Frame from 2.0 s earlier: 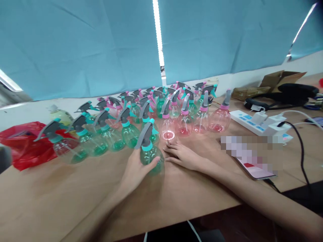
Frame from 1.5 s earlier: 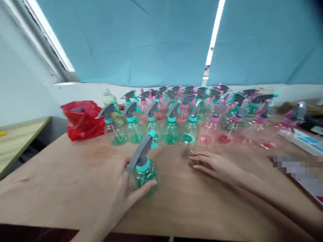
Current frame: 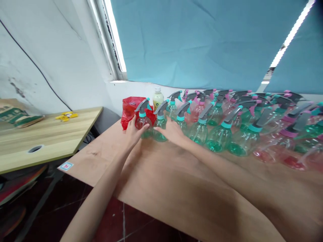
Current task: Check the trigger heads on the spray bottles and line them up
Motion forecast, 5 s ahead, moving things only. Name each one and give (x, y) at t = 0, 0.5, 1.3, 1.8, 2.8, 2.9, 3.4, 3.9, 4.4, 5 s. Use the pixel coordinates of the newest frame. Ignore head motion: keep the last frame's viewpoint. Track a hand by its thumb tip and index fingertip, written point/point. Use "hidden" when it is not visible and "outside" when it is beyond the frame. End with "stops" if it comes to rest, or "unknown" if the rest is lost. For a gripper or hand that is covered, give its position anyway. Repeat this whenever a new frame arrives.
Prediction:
green spray bottle with grey trigger head: (161, 124) (160, 126) (246, 177) (284, 169) (292, 169) (293, 169) (291, 169) stops
right hand: (156, 128)/(167, 116) (155, 131)/(164, 123) (234, 187)/(237, 164) (287, 180)/(273, 173) (271, 175)/(257, 163) stops

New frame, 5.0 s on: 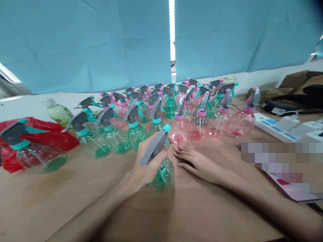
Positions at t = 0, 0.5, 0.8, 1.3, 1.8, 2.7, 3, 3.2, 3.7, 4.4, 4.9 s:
left hand: (166, 150)/(164, 152) (167, 151)/(169, 150) (166, 151)/(168, 149) (167, 149)/(172, 142) (168, 148)/(173, 140) (167, 149)/(169, 148) (166, 151)/(168, 150) (166, 151)/(168, 150) (168, 149)/(168, 148) (169, 148)/(173, 140) (169, 149)/(171, 145)

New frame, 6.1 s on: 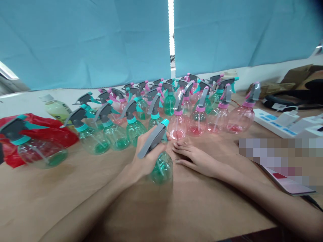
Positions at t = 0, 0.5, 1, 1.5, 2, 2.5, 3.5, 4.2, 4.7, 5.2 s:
green spray bottle with grey trigger head: (160, 161) (160, 159) (160, 159) (160, 159) (159, 159) (159, 158) (158, 158) (57, 179) (58, 157) (64, 149)
left hand: (165, 144)/(167, 142) (164, 143)/(169, 128) (164, 144)/(170, 128) (164, 143)/(168, 138) (164, 143)/(166, 142) (163, 140)/(168, 135) (166, 154)/(160, 139) (58, 173)/(60, 170) (55, 153)/(55, 147) (62, 144)/(64, 139)
right hand: (177, 163)/(170, 150) (177, 162)/(171, 150) (177, 163)/(171, 150) (177, 162)/(171, 150) (177, 163)/(171, 150) (177, 162)/(171, 150) (176, 164)/(171, 151) (136, 166)/(137, 160) (88, 153)/(95, 134) (77, 147)/(98, 127)

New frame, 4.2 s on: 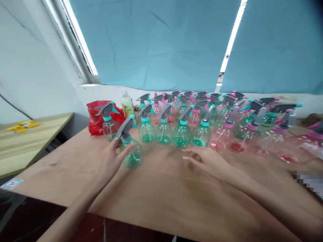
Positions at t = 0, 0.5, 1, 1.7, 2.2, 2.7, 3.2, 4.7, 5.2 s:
green spray bottle with grey trigger head: (130, 147) (126, 133) (129, 128) stops
green spray bottle with grey trigger head: (146, 126) (146, 126) (146, 127) (146, 129) (148, 145) (185, 178) (208, 169) (215, 161) (217, 161)
left hand: (135, 143)/(130, 142) (127, 129)/(124, 125) (131, 124)/(129, 121) (121, 141)/(120, 135) (131, 151)/(130, 145) (205, 164)/(202, 146) (215, 154)/(224, 147) (224, 148)/(224, 148) (227, 148)/(223, 148)
right hand: (186, 157)/(183, 153) (148, 135)/(152, 123) (139, 129)/(152, 118) (138, 130)/(149, 125) (140, 149)/(152, 136) (172, 188)/(179, 165) (220, 176)/(213, 159) (217, 169)/(211, 154) (218, 169)/(211, 155)

